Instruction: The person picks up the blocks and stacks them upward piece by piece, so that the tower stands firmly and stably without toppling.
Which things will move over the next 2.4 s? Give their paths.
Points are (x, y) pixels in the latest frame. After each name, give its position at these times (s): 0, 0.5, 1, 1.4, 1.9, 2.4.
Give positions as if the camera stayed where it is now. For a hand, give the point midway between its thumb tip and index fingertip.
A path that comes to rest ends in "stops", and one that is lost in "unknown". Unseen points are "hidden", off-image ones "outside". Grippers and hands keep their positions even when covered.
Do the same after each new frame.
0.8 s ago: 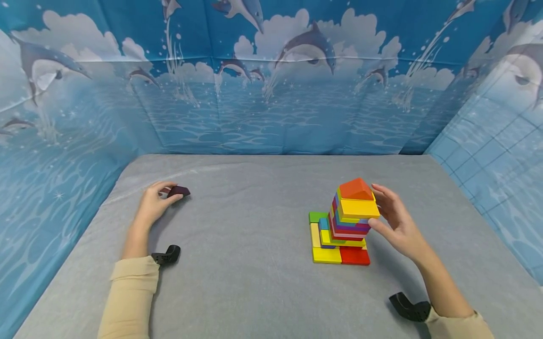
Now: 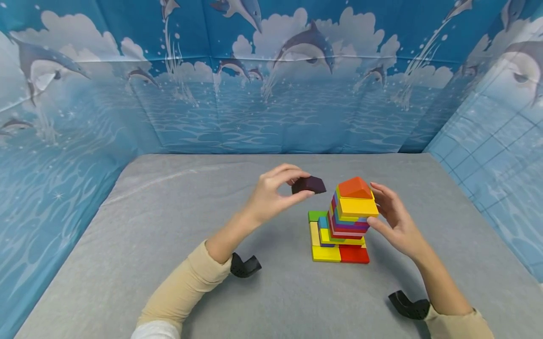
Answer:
dark purple triangular block: (309, 186) (350, 205) (354, 205) (359, 204) stops
left hand: (318, 187) (364, 206) (364, 210) (363, 210) (374, 208) (377, 207)

